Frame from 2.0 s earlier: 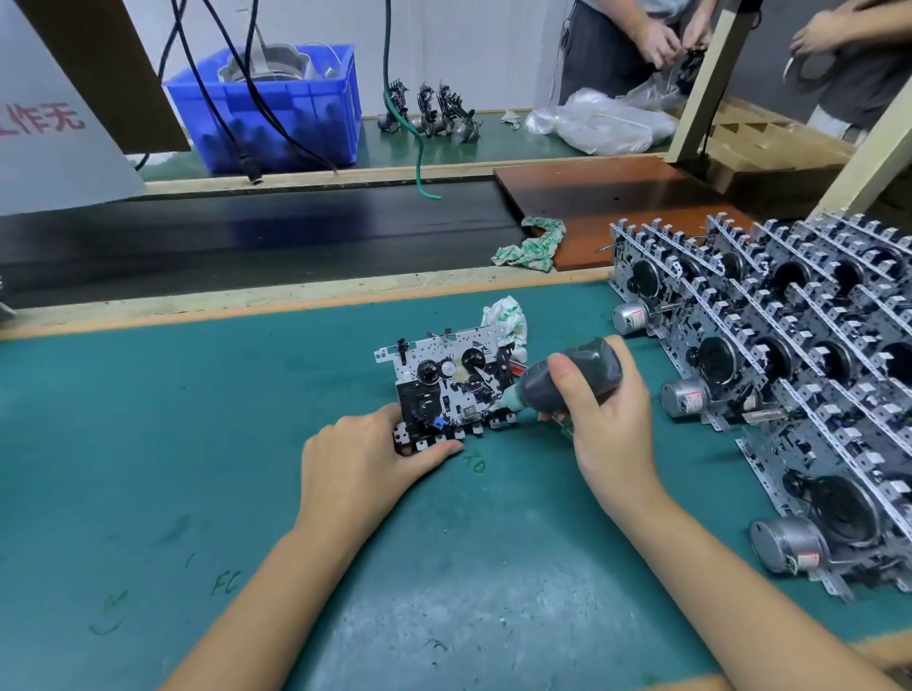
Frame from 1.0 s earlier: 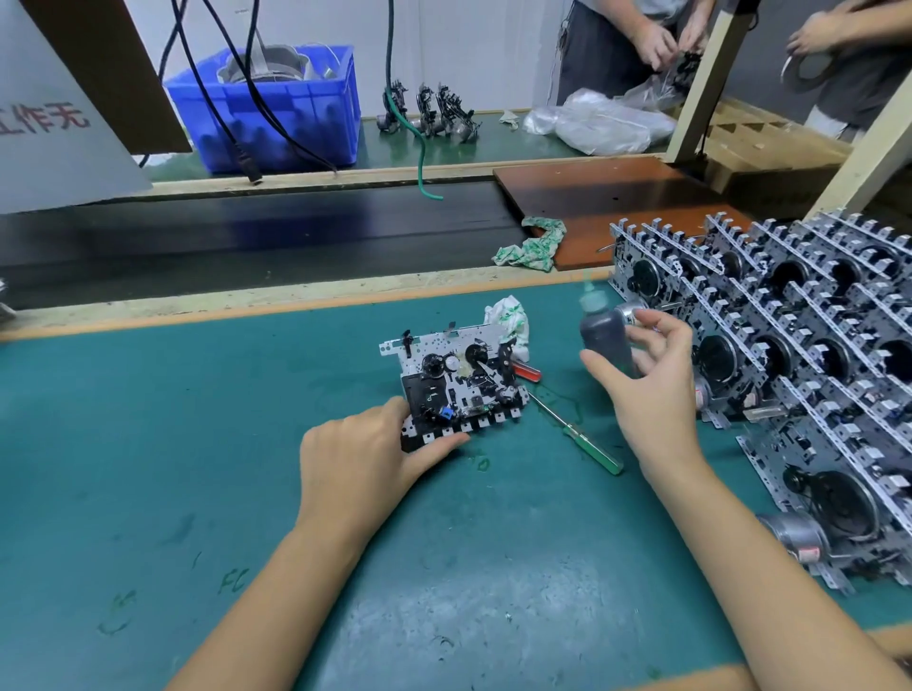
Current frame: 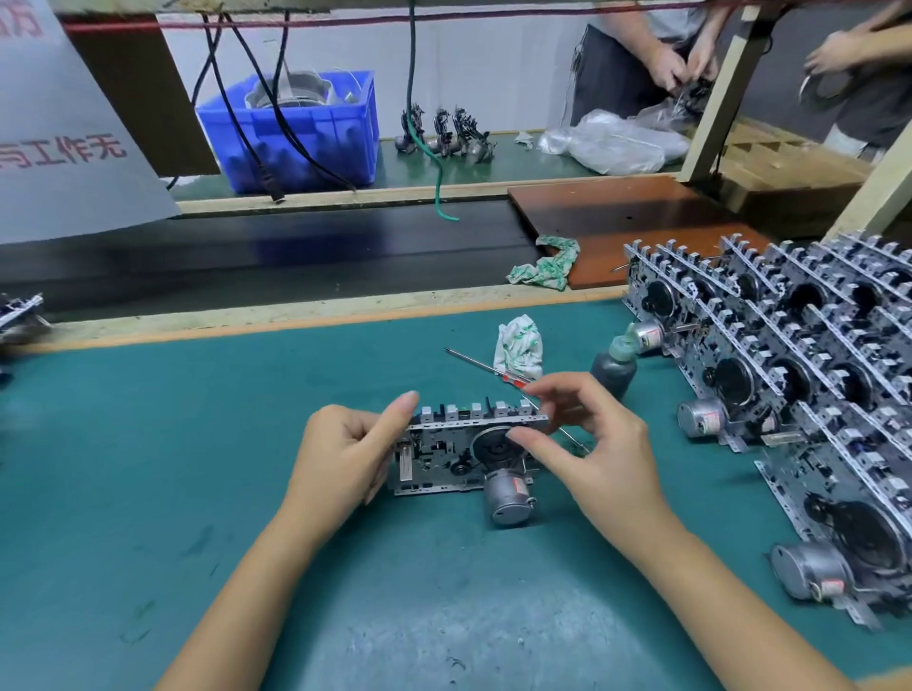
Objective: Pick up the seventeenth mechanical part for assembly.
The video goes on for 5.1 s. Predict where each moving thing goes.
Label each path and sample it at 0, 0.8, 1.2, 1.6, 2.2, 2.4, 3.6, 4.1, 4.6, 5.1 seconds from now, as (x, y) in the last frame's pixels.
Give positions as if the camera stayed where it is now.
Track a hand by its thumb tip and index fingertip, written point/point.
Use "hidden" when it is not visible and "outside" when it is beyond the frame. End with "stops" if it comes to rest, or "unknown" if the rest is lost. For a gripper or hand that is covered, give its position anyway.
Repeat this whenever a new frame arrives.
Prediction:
metal cassette mechanism: (467, 453) (475, 461) (477, 458) (476, 457) (475, 456) (476, 458) (476, 460) (477, 459) (470, 460) (850, 383)
left hand: (414, 397)/(357, 478) (464, 438)/(491, 440) (468, 434)/(494, 415) (464, 431)/(487, 421) (465, 431)/(485, 423) (464, 434)/(487, 422) (467, 429)/(488, 416) (473, 431)/(490, 424) (450, 432)/(452, 434) (863, 314)/(799, 296)
right hand: (505, 433)/(523, 393) (479, 477)/(487, 428) (480, 469)/(490, 426) (501, 448)/(513, 395) (498, 463)/(513, 391) (491, 468)/(493, 421) (512, 476)/(525, 444) (514, 474)/(519, 422) (457, 449)/(493, 429) (892, 340)/outside

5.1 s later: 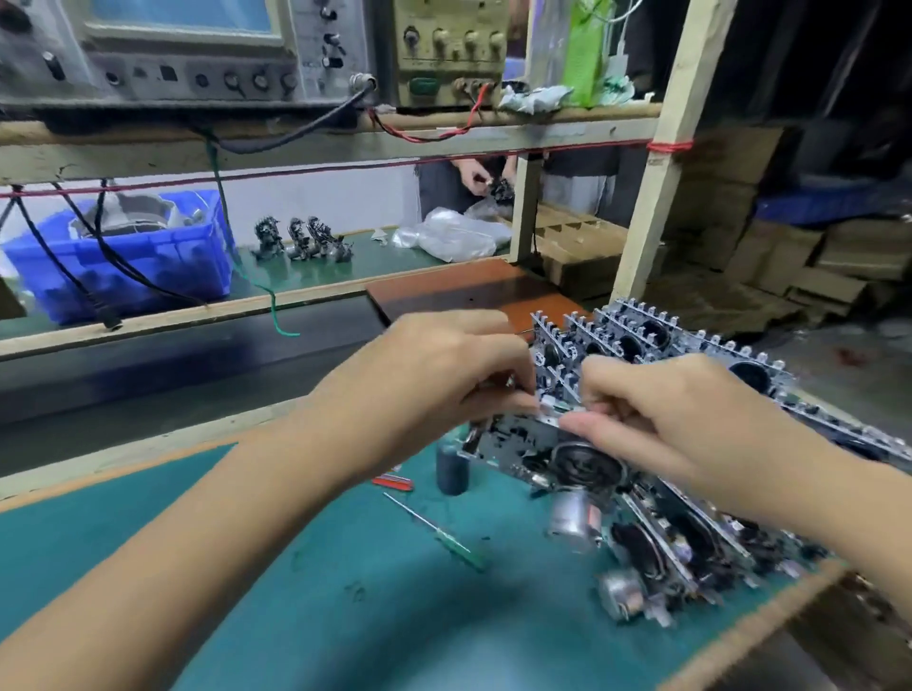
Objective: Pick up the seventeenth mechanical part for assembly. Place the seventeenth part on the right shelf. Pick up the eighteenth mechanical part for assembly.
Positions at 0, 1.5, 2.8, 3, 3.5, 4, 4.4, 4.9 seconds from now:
metal cassette mechanism: (549, 453) (862, 442) hidden hidden hidden hidden hidden hidden
metal cassette mechanism: hidden hidden hidden outside outside outside (214, 556) (317, 585)
left hand: (543, 401)/(516, 389) (857, 400)/(811, 380) outside unknown
right hand: (557, 420)/(612, 421) (839, 392)/(864, 393) outside outside outside outside (269, 544)/(256, 524) (416, 580)/(375, 558)

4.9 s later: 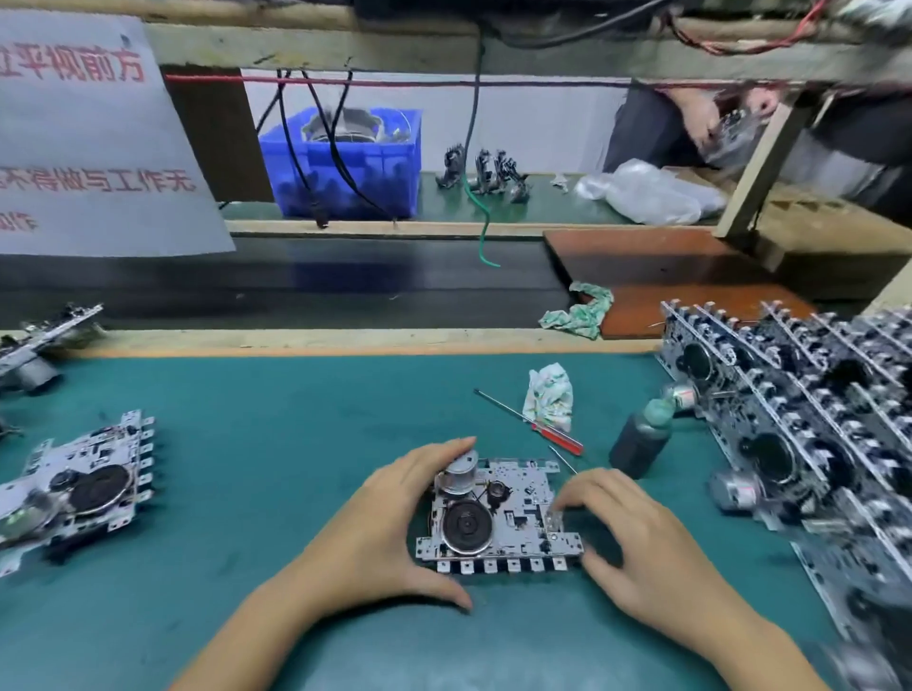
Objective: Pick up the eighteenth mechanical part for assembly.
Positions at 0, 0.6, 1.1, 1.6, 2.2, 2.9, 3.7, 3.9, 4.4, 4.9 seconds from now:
metal cassette mechanism: (496, 516) (497, 514) (499, 514) (486, 532) (502, 507) (455, 497) (456, 507) stops
green-handled screwdriver: (566, 462) (566, 462) (566, 462) (566, 462) (566, 462) (578, 514) (596, 595) stops
left hand: (480, 613)/(477, 436) (483, 582)/(482, 438) (490, 612)/(481, 443) (485, 626)/(481, 448) (419, 464)/(535, 492) (424, 421)/(502, 462) (425, 433)/(501, 474) stops
right hand: (585, 550)/(554, 513) (575, 523)/(557, 504) (583, 492)/(572, 471) (508, 621)/(488, 444) (516, 540)/(445, 519) (561, 460)/(564, 470) (492, 512)/(502, 587) (493, 517)/(516, 582) (495, 514)/(537, 584) (493, 512)/(537, 581)

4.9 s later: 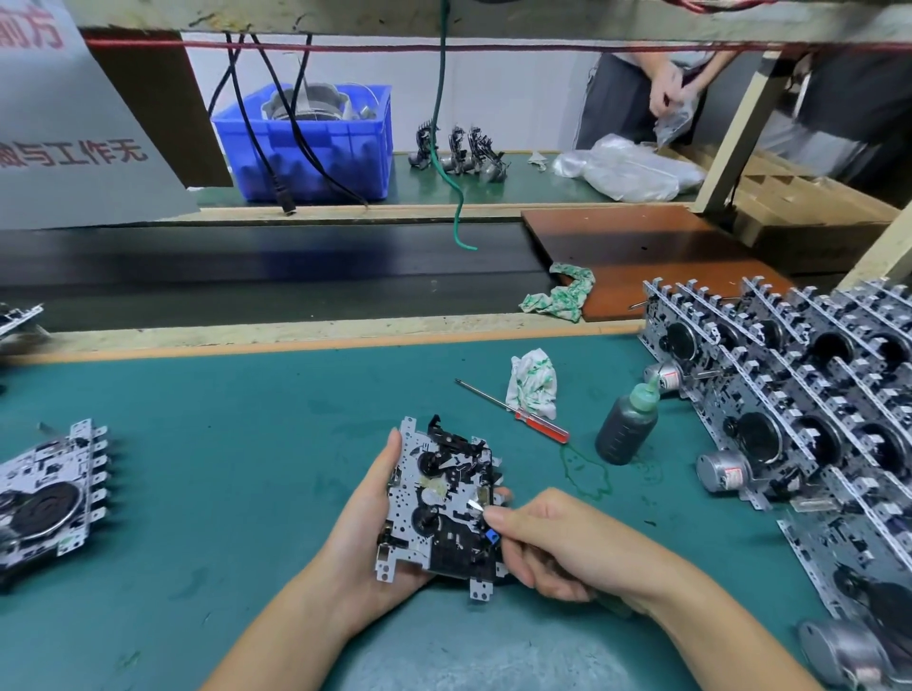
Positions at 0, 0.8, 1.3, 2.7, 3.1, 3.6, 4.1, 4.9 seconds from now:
metal cassette mechanism: (443, 507) (446, 508) (447, 507) (434, 483) (434, 494) (441, 509) stops
dark squeeze bottle with green nozzle: (627, 426) (627, 426) (627, 426) (627, 426) (627, 426) (584, 429) (593, 439) (588, 440)
green-handled screwdriver: (584, 587) (568, 576) (577, 585) (592, 544) (586, 531) stops
left hand: (402, 430)/(483, 469) (405, 430)/(483, 468) (404, 429)/(483, 467) (353, 417)/(465, 453) (369, 431)/(471, 458) (397, 441)/(480, 467) (405, 442)/(487, 472) (405, 441)/(485, 470)
right hand: (478, 509)/(526, 580) (481, 506)/(530, 579) (484, 508)/(542, 592) (538, 450)/(535, 490) (596, 406)/(650, 375) (567, 415)/(581, 401) (599, 402)/(578, 428) (574, 399)/(572, 429)

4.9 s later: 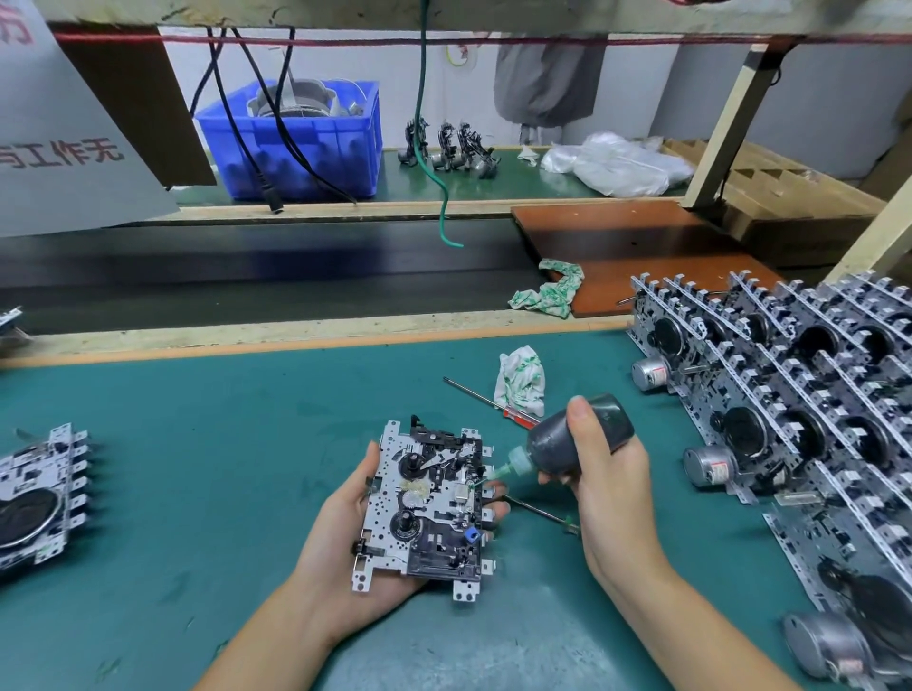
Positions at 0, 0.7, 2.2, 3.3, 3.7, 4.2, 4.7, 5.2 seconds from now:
metal cassette mechanism: (428, 509) (439, 515) (467, 533) stops
dark squeeze bottle with green nozzle: (573, 437) (589, 411) (597, 419) stops
left hand: (390, 441)/(472, 468) (364, 421)/(486, 476) (485, 619)/(410, 557) (466, 602)/(371, 602) (477, 609)/(375, 600) (475, 630)/(395, 622) (459, 637)/(372, 607) (476, 630)/(372, 615)
right hand: (558, 396)/(557, 426) (565, 416)/(596, 384) (505, 582)/(555, 547) (509, 577)/(555, 554) (503, 586)/(560, 570) (510, 582)/(561, 560) (505, 583)/(561, 569) (503, 581)/(561, 569)

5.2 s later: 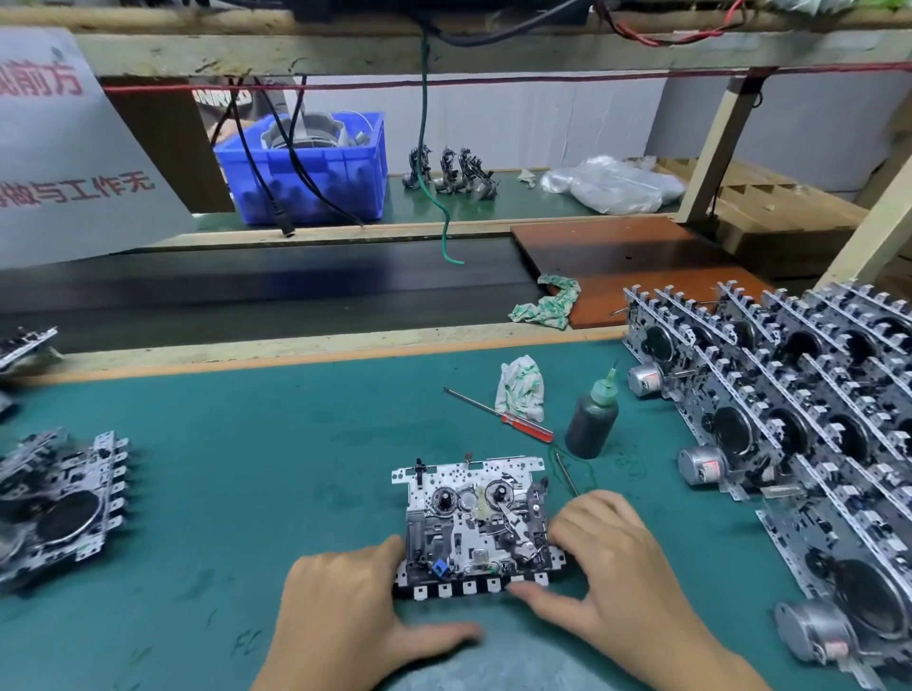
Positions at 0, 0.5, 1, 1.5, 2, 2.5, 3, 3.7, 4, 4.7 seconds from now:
metal cassette mechanism: (476, 529) (477, 529) (486, 538) (466, 539) (464, 547) (485, 549) (484, 549) (483, 550) (476, 552) (545, 291)
left hand: (480, 616)/(383, 606) (470, 601)/(392, 611) (491, 623)/(385, 622) (398, 500)/(366, 590) (378, 500)/(357, 570) (495, 511)/(510, 475) (491, 509)/(514, 511) (493, 511)/(512, 505) (451, 518)/(463, 506) (518, 210)/(539, 201)
right hand: (505, 572)/(561, 562) (508, 586)/(560, 566) (505, 587)/(568, 570) (531, 531)/(548, 584) (521, 526)/(582, 564) (503, 574)/(500, 526) (499, 565)/(495, 524) (524, 586)/(558, 571) (475, 532)/(523, 513) (538, 227)/(590, 241)

